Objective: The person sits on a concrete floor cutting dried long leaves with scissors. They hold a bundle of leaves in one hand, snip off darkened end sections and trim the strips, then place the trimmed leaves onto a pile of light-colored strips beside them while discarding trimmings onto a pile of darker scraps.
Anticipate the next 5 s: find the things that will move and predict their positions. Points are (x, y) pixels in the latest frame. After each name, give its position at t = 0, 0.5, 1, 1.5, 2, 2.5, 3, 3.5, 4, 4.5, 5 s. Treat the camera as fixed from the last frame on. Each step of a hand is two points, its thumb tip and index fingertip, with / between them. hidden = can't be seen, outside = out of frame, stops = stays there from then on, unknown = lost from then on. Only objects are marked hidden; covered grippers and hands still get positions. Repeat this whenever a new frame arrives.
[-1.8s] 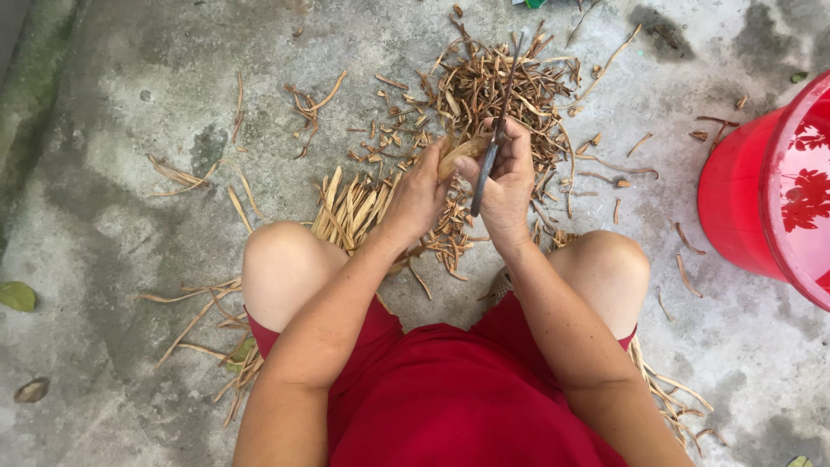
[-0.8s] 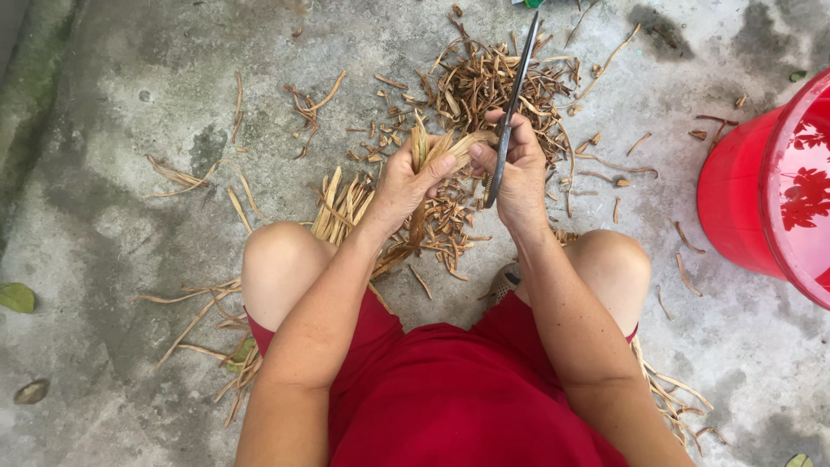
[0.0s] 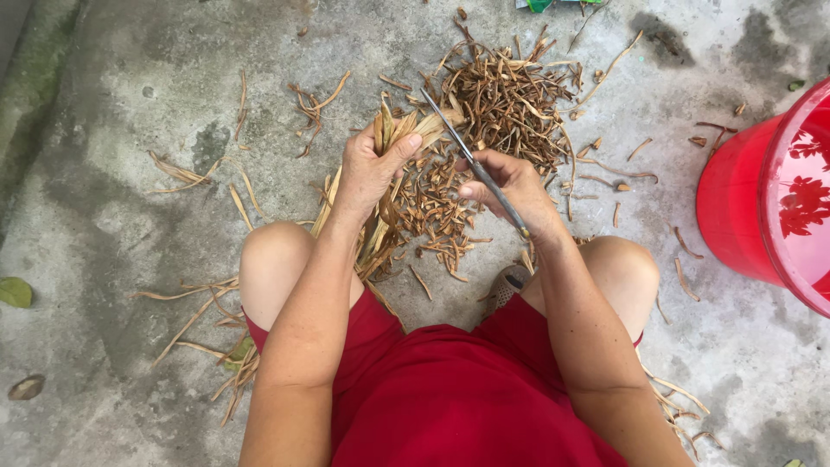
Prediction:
metal scissors: (471, 161) (497, 130) (483, 145) (526, 141) (564, 207) (588, 248) (604, 276) (675, 275) (551, 155) (543, 169) (545, 186)
bundle of dried long leaves: (393, 149) (428, 158) (427, 155) (498, 152) (713, 289) outside (634, 355) (621, 347) hidden hidden hidden
left hand: (417, 138)/(415, 134) (440, 154)/(450, 137) (445, 155)/(453, 129) (465, 189)/(460, 136) (440, 177)/(433, 141) (408, 174)/(410, 154) (386, 174)/(388, 158) (348, 144)/(347, 127) (251, 208)/(247, 200) (337, 231)/(318, 215) (323, 224)/(318, 216)
right hand: (458, 190)/(460, 169) (464, 164)/(477, 131) (450, 179)/(468, 141) (478, 162)/(497, 138) unknown

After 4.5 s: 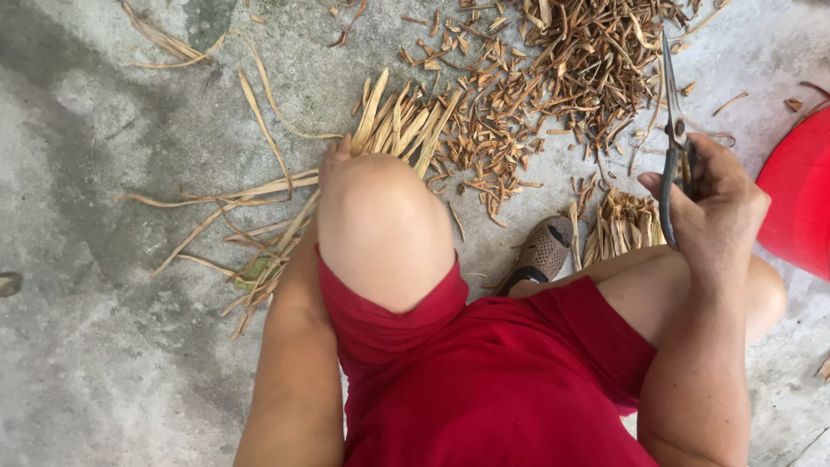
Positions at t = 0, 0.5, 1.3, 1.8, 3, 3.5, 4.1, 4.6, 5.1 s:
metal scissors: (677, 134) (676, 157) (637, 116) (746, 53) (678, 88) (647, 95) (681, 101) (583, 129) (576, 120)
bundle of dried long leaves: hidden (361, 123) (311, 33) (604, 66) (567, 131) (558, 119) (567, 125) (529, 99) (526, 97)
left hand: (369, 150)/(348, 127) (358, 142)/(352, 130) (323, 75)/(330, 72) (579, 121)/(587, 97) (584, 131)/(583, 126) (591, 133)/(591, 118) (585, 132)/(583, 121) (550, 98)/(544, 88) (551, 95)/(548, 82)
right hand: (647, 177)/(685, 143) (646, 197)/(690, 161) (609, 162)/(647, 120) (666, 111)/(707, 54) (615, 122)/(673, 69) (597, 126)/(650, 78) (610, 137)/(669, 79) (526, 185)/(603, 114) (524, 171)/(592, 115)

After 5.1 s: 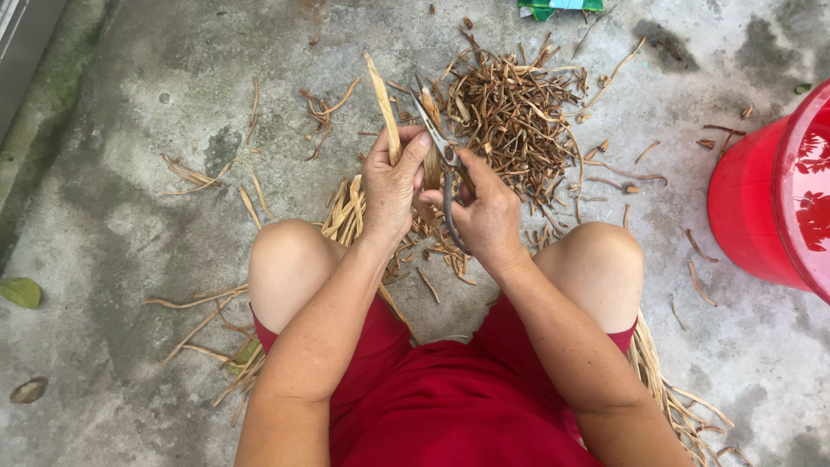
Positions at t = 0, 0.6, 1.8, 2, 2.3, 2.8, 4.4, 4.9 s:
metal scissors: (447, 154) (483, 135) (538, 126) (531, 124) (517, 128) (502, 141) (545, 154) (526, 157)
bundle of dried long leaves: (407, 145) (430, 153) (466, 176) (448, 161) (437, 163) (433, 162) hidden (336, 163)
left hand: (423, 140)/(422, 134) (443, 153)/(446, 143) (483, 185)/(471, 166) (459, 172)/(462, 158) (451, 164)/(456, 153) (448, 160)/(451, 153) unknown
right hand: (421, 198)/(460, 149) (452, 174)/(469, 137) (487, 160)/(514, 123) (487, 158)/(513, 122) (480, 163)/(502, 125) (472, 169)/(489, 132) (512, 163)/(522, 146) (490, 181)/(512, 146)

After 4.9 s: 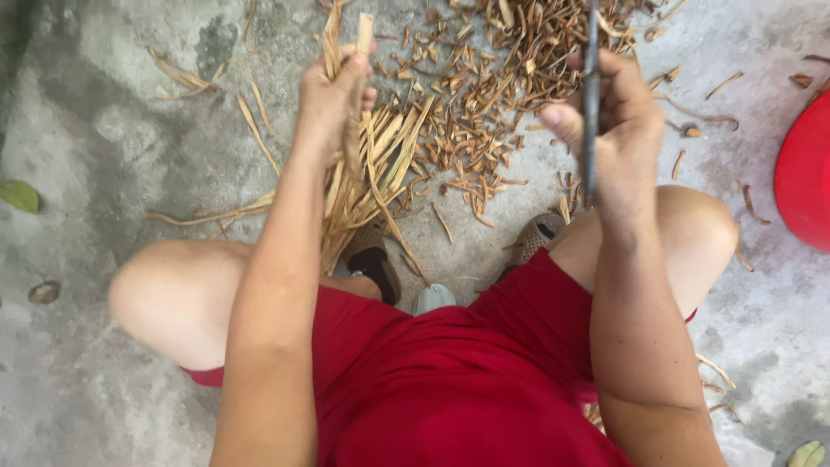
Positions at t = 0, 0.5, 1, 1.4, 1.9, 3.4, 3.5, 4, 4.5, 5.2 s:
metal scissors: (591, 80) (499, 78) (506, 78) (510, 77) (567, 81) (521, 83) (511, 88) (526, 95) (509, 89) (532, 99)
bundle of dried long leaves: (345, 71) (427, 81) (445, 72) (442, 72) (229, 44) (393, 57) (400, 62) (440, 78) (448, 87) (450, 90)
left hand: (362, 61)/(371, 55) (459, 67)/(458, 56) (481, 68)/(480, 58) (471, 65)/(472, 57) (262, 17)/(241, 26) (423, 40)/(435, 27) (427, 54)/(435, 40) (468, 77)/(475, 76) (476, 86)/(467, 88) (474, 87)/(465, 89)
right hand: (539, 110)/(573, 63) (461, 144)/(518, 70) (467, 142)/(528, 72) (482, 120)/(516, 76) (527, 102)/(546, 79) (475, 144)/(526, 64) (470, 157)/(520, 74) (487, 149)/(521, 81) (459, 156)/(528, 74) (487, 133)/(521, 94)

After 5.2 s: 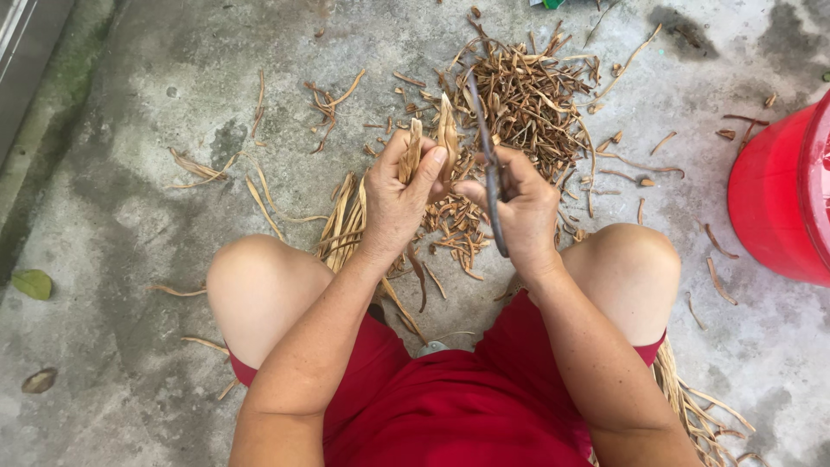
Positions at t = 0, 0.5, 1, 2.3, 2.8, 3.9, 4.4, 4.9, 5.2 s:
metal scissors: (490, 158) (521, 143) (526, 146) (482, 159) (493, 158) (492, 161) (532, 148) (536, 157) (522, 159)
bundle of dried long leaves: (423, 156) (275, 124) (165, 215) (375, 130) (434, 163) (418, 162) (371, 146) (326, 177) (311, 188)
left hand: (441, 152)/(435, 154) (290, 127)/(294, 119) (253, 115)/(229, 110) (389, 129)/(385, 128) (453, 171)/(445, 163) (431, 168)/(431, 163) (386, 148)/(376, 149) unknown
right hand: (457, 187)/(482, 156) (490, 164)/(501, 148) (503, 159)/(506, 154) (455, 196)/(491, 157) (462, 190)/(494, 157) (469, 183)/(483, 165) (505, 161)/(512, 149) (513, 169)/(514, 159) (496, 178)/(502, 168)

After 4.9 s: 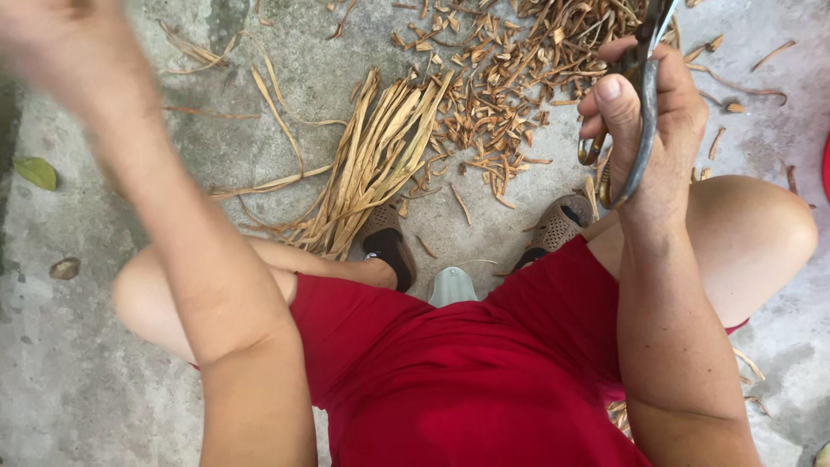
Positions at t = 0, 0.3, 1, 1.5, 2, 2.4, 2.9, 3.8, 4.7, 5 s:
metal scissors: (645, 62) (621, 63) (565, 79) (543, 59) (549, 61) (542, 63) (592, 67) (587, 90) (572, 98) (552, 83)
bundle of dried long leaves: (347, 73) (327, 86) (364, 55) (469, 65) (489, 71) (484, 69) (348, 25) (337, 100) (349, 58) (358, 14)
right hand: (608, 77)/(607, 63) (580, 89)/(587, 75) (521, 124)/(558, 79) (494, 119)/(561, 55) (497, 124)/(568, 61) (501, 118)/(556, 71) (545, 96)/(569, 74) (546, 116)/(566, 89) (531, 131)/(552, 101) (515, 135)/(552, 87)

